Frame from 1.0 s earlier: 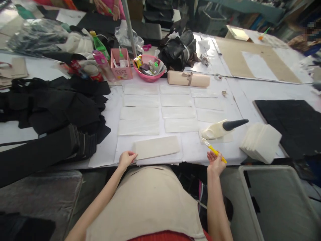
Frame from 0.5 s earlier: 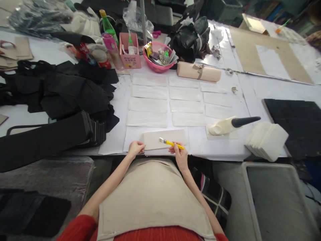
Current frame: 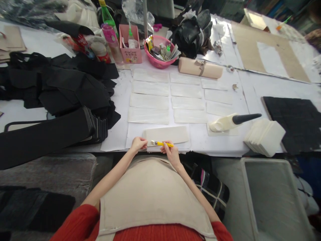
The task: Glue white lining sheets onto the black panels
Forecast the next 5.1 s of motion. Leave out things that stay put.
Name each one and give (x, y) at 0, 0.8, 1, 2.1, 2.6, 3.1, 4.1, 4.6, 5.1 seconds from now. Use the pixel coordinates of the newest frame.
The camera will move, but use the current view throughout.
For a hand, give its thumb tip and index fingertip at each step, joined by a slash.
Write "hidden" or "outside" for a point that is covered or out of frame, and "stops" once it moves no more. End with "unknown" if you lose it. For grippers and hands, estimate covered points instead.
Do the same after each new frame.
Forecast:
yellow glue brush: (162, 144) (167, 144) (165, 141) (152, 138) (157, 140) (189, 137) (179, 140) (191, 140) (192, 144)
right hand: (165, 144)/(163, 143) (171, 144)/(168, 143) (168, 141)/(166, 140) (152, 143)/(150, 141) (160, 140)/(158, 139) (191, 137)/(189, 137) (183, 142)/(179, 140) (194, 143)/(190, 140) (192, 145)/(189, 143)

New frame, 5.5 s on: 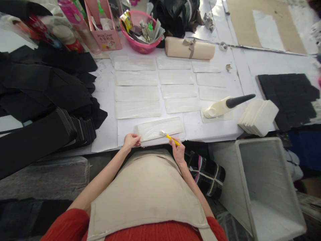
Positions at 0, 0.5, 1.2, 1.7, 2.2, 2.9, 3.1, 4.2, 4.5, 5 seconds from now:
yellow glue brush: (171, 138) (158, 137) (168, 137) (166, 140) (178, 135) (170, 135) (184, 130) (202, 132) (223, 122) (223, 111)
right hand: (174, 140)/(172, 138) (160, 140)/(158, 137) (170, 140)/(168, 138) (169, 143)/(167, 140) (182, 138)/(180, 135) (175, 135)/(171, 134) (185, 131)/(183, 129) (203, 133)/(200, 131) (227, 122)/(224, 121) (225, 109)/(222, 110)

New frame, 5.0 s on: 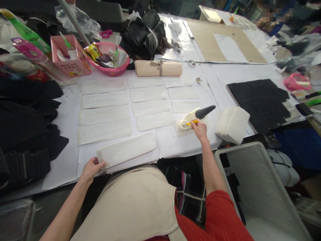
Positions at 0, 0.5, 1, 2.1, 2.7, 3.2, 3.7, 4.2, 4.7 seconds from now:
stack of white lining sheets: (127, 151) (129, 150) (128, 150) (184, 146) (187, 144) stops
stack of black panels: (4, 171) (4, 171) (4, 171) (4, 171) (4, 171) (4, 171) outside outside outside
left hand: (106, 162)/(102, 160) (106, 162)/(102, 159) (107, 164)/(101, 159) (166, 149)/(163, 144) (161, 152)/(162, 152) (124, 158)/(128, 156) outside outside outside
right hand: (192, 121)/(191, 122) (183, 131)/(184, 131) (151, 139)/(152, 143) (210, 142)/(201, 145) unknown

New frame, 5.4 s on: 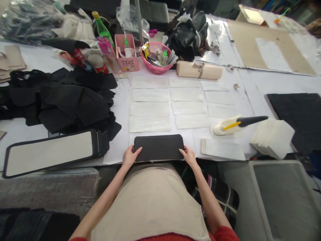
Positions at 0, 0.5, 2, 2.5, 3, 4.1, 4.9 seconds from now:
white lining sheet: (149, 124) (149, 124) (151, 123) (156, 134) (160, 137) (179, 148) (165, 149)
left hand: (142, 147)/(138, 149) (139, 147)/(134, 147) (128, 124)/(126, 123) (129, 135)/(130, 133) (135, 143)/(136, 137) (152, 140)/(154, 136) (138, 151)/(136, 153)
right hand: (180, 149)/(181, 145) (176, 140)/(181, 135) (173, 120)/(174, 120) (185, 127)/(185, 124) (184, 125)/(187, 123) (208, 162)/(211, 161) (195, 151)/(196, 150)

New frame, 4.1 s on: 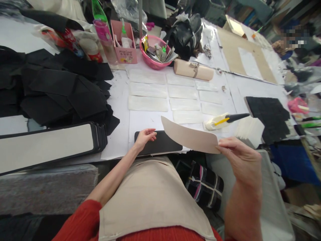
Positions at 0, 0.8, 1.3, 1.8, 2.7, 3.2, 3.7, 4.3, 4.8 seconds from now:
white lining sheet: (190, 137) (169, 142) (158, 144) stops
left hand: (157, 133)/(156, 130) (142, 144)/(140, 146) (136, 149)/(133, 151) (137, 147)/(134, 148) stops
right hand: (216, 146)/(219, 146) (197, 141)/(197, 142) (181, 141)/(181, 144) (181, 140)/(180, 142) stops

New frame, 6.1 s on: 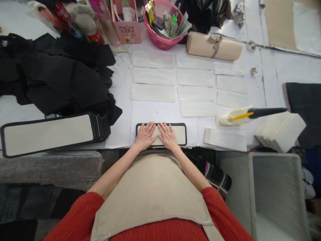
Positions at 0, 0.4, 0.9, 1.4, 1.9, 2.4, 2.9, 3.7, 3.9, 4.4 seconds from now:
black panel: hidden hidden hidden (161, 137) (163, 137) (154, 111) (149, 110) stops
white lining sheet: (161, 135) (161, 135) (161, 135) (161, 136) (163, 138) (154, 111) (150, 111) stops
white lining sheet: (153, 92) (153, 92) (153, 92) (153, 92) (153, 92) (153, 92) (153, 92) (153, 90) (156, 98) (165, 121)
left hand: (156, 137)/(156, 125) (153, 135)/(152, 124) (152, 136)/(151, 124) (137, 139)/(138, 134) (140, 138)/(138, 137) (132, 110)/(129, 109) (127, 103)/(127, 102) (129, 92)/(128, 94) (128, 102)/(125, 103) (134, 130)/(136, 128)
right hand: (158, 135)/(158, 125) (168, 133)/(169, 123) (171, 133)/(173, 123) (183, 138)/(186, 133) (187, 138)/(189, 132) (179, 113)/(181, 107) (178, 98)/(177, 99) (177, 88)/(177, 90) (185, 94)/(187, 91) (199, 117)/(197, 112)

